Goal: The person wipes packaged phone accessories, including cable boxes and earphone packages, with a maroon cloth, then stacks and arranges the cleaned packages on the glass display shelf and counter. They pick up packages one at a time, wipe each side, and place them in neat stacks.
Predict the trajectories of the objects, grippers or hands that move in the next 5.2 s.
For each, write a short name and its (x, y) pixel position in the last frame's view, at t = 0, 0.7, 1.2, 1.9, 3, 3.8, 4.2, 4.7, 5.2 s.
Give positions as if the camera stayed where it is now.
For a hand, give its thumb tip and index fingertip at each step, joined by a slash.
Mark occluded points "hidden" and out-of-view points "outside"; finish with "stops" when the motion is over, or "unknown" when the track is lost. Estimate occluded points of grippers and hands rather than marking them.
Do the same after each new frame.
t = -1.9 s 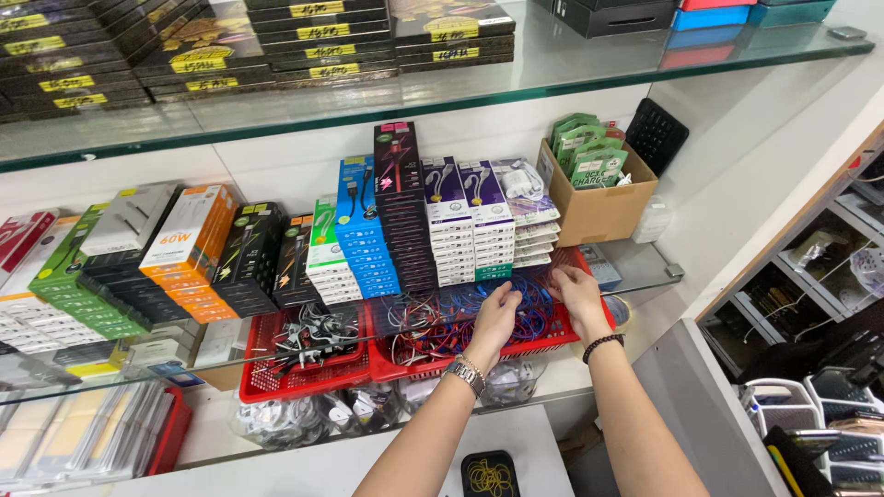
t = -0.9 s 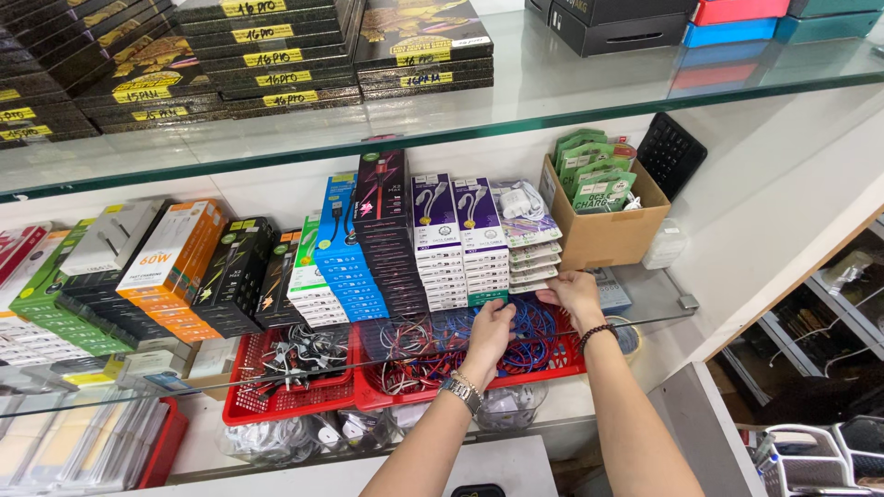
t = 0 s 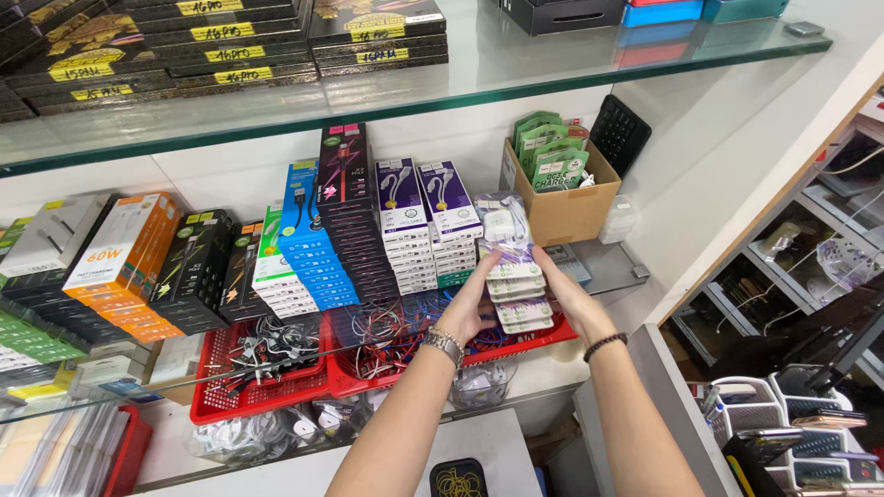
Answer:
stack of white and purple charger packs: (514, 268) (484, 414) (401, 487) (403, 479) (398, 471) stops
stack of purple and teal cable boxes: (450, 221) (450, 221) (450, 221) (450, 221) (450, 221) (466, 211) (463, 211) (482, 318) (327, 475)
left hand: (494, 252)/(500, 271) (468, 415)/(492, 410) (385, 486)/(406, 475) (393, 483)/(397, 457) (434, 320)/(436, 296) (462, 284)/(464, 277) (448, 215)/(471, 224) (460, 338)/(496, 331) outside/(346, 494)
right hand: (538, 251)/(522, 266) (528, 441)/(506, 420) (439, 494)/(428, 485) (447, 462)/(453, 456) (486, 297)/(479, 297) (514, 233)/(493, 246) (497, 204)/(476, 220) (524, 342)/(500, 331) outside/(375, 479)

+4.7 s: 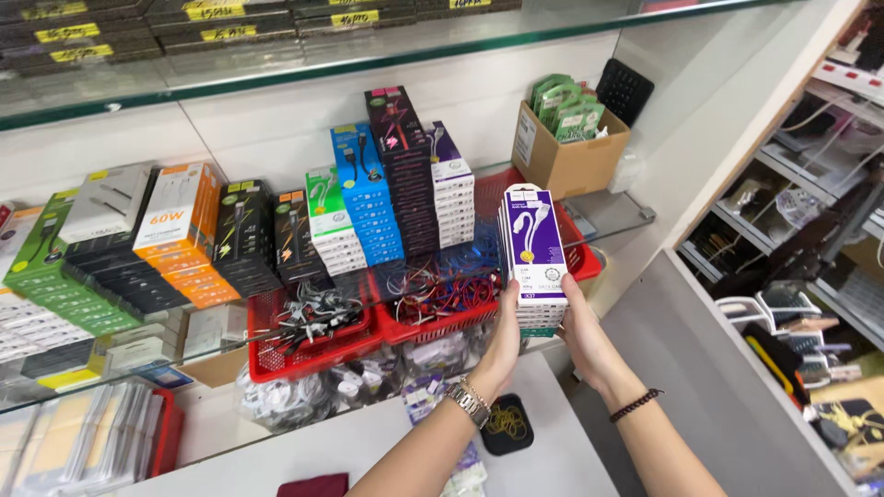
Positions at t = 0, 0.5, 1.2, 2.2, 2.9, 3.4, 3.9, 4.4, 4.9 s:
stack of purple and teal cable boxes: (533, 260) (408, 411) (413, 431) (400, 439) stops
stack of purple and white cable boxes: (450, 184) (450, 184) (450, 184) (450, 184) (450, 184) (450, 184) (456, 179) (478, 200) (445, 331)
maroon cloth: (314, 487) (314, 487) (314, 487) (498, 441) (527, 486) stops
left hand: (512, 281)/(535, 279) (389, 468)/(414, 440) (391, 470)/(409, 463) (467, 460)/(441, 390) (456, 276)/(442, 261) (454, 261)/(435, 247) (437, 223)/(452, 228) (457, 213)/(484, 222) (429, 327)/(476, 327)
right hand: (569, 279)/(538, 279) (453, 446)/(439, 423) (431, 464)/(446, 471) (506, 426)/(537, 397) (524, 251)/(512, 251) (483, 207)/(469, 221) (497, 186)/(482, 204) (509, 212)/(479, 220) (502, 335)/(471, 316)

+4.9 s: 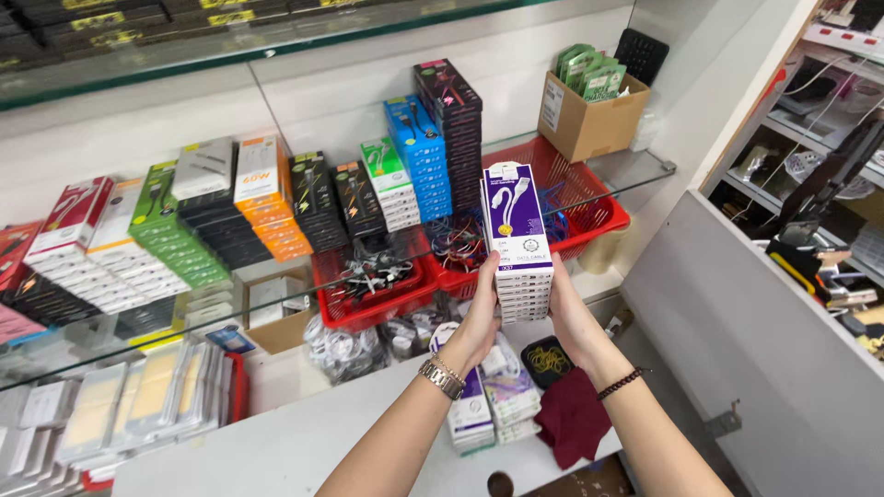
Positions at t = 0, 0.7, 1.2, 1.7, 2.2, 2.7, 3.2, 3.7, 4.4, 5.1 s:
stack of purple and white cable boxes: (517, 240) (397, 401) (418, 403) (420, 397) (428, 405) stops
stack of black and pink cable boxes: (449, 102) (449, 102) (449, 102) (449, 102) (449, 102) (449, 102) (459, 108) (466, 101) (485, 250) (375, 419)
left hand: (491, 257)/(525, 264) (378, 411)/(410, 408) (398, 404)/(426, 405) (402, 383)/(440, 389) (433, 238)/(432, 231) (439, 190)/(439, 179) (457, 182)/(448, 175) (454, 116)/(462, 131) (480, 258)/(496, 265) (385, 397)/(385, 398)
right hand: (556, 257)/(522, 252) (439, 408)/(433, 401) (441, 416)/(443, 433) (437, 408)/(448, 381) (505, 211)/(496, 220) (488, 126)/(476, 152) (486, 119)/(471, 151) (486, 106)/(472, 137) (506, 304)/(511, 274) (421, 349)/(427, 335)

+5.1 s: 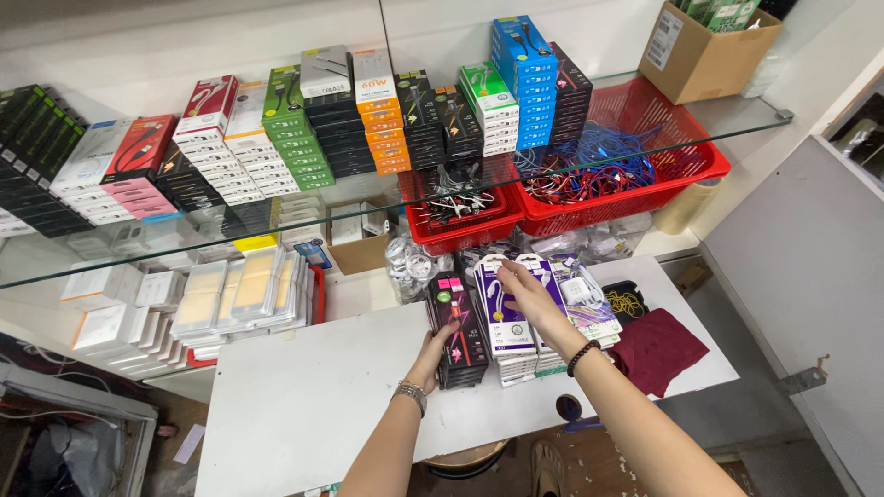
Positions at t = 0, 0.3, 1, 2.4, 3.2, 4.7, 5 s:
stack of black and pink cable boxes: (457, 329) (472, 327) (471, 304) stops
stack of black and pink cable boxes: (568, 94) (568, 94) (568, 94) (564, 84) (525, 192) (432, 301) (432, 301)
left hand: (459, 317)/(452, 322) (474, 322)/(471, 325) (530, 176)/(521, 167) (548, 107)/(549, 126) (492, 218)/(508, 232) (407, 249)/(386, 245) (498, 172)/(498, 165)
right hand: (503, 272)/(503, 264) (521, 281)/(523, 275) (565, 167)/(559, 180) (575, 99)/(554, 124) (530, 219)/(518, 223) (513, 199)/(505, 221) (551, 151)/(547, 147)

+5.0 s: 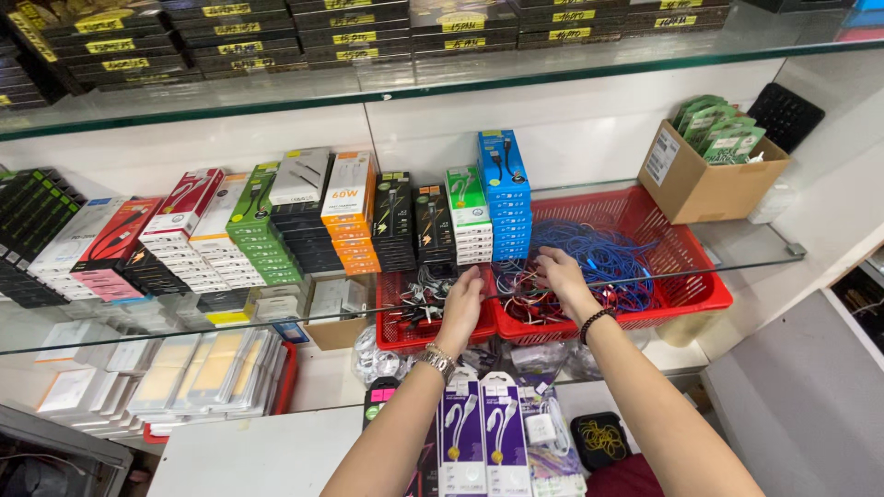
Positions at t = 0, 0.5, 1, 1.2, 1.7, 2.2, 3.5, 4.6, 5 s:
stack of blue cable boxes: (507, 193) (499, 196) (522, 210) (529, 208) (557, 236) (469, 336) (350, 454) (342, 433) (342, 433)
stack of green and white cable boxes: (470, 214) (470, 214) (470, 214) (470, 214) (470, 214) (470, 214) (470, 214) (477, 214) (485, 229)
left hand: (477, 276)/(480, 265) (485, 276)/(480, 264) (482, 246)/(490, 261) (483, 200)/(516, 216) (518, 218)/(548, 240) (443, 311)/(483, 319) (336, 445)/(367, 445) (464, 246)/(478, 249) (475, 235)/(484, 255)
right hand: (538, 255)/(537, 247) (516, 253)/(506, 244) (550, 244)/(539, 251) (554, 209)/(538, 232) (574, 238)/(536, 248) (509, 340)/(477, 332) (380, 445)/(391, 480) (506, 225)/(488, 240) (514, 224)/(497, 247)

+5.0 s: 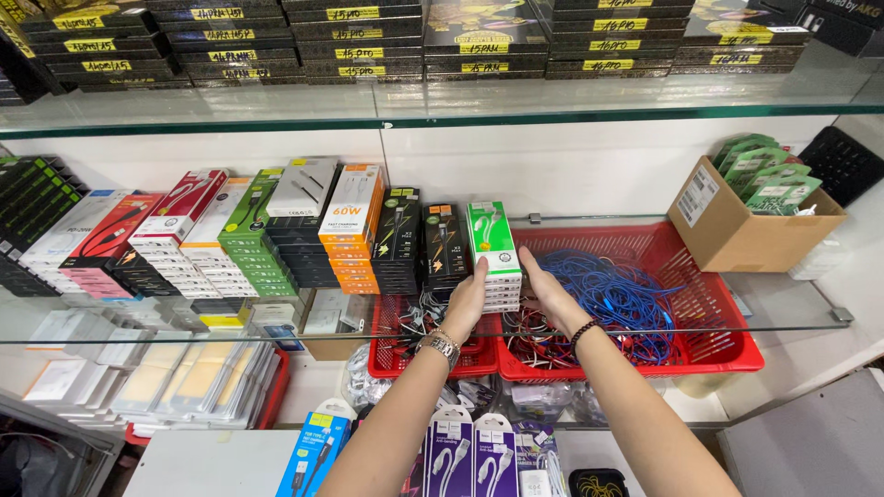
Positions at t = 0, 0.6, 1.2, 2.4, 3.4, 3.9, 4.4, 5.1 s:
stack of green and white cable boxes: (495, 255) (466, 302) (296, 409) (297, 429) stops
stack of black and orange cable boxes: (443, 247) (443, 247) (443, 247) (443, 247) (459, 252) (470, 270) (474, 331) (252, 435)
left hand: (483, 260)/(491, 280) (445, 346)/(455, 339) (270, 443)/(292, 434) (308, 344)/(319, 336) (468, 307)/(462, 292) (472, 289)/(462, 287) (471, 344)/(469, 329) (264, 445)/(281, 406)
right hand: (526, 252)/(506, 273) (483, 357)/(479, 343) (302, 457)/(324, 433) (386, 351)/(405, 327) (494, 265)/(493, 268) (501, 270)/(498, 283) (494, 346)/(500, 348) (293, 438)/(331, 416)

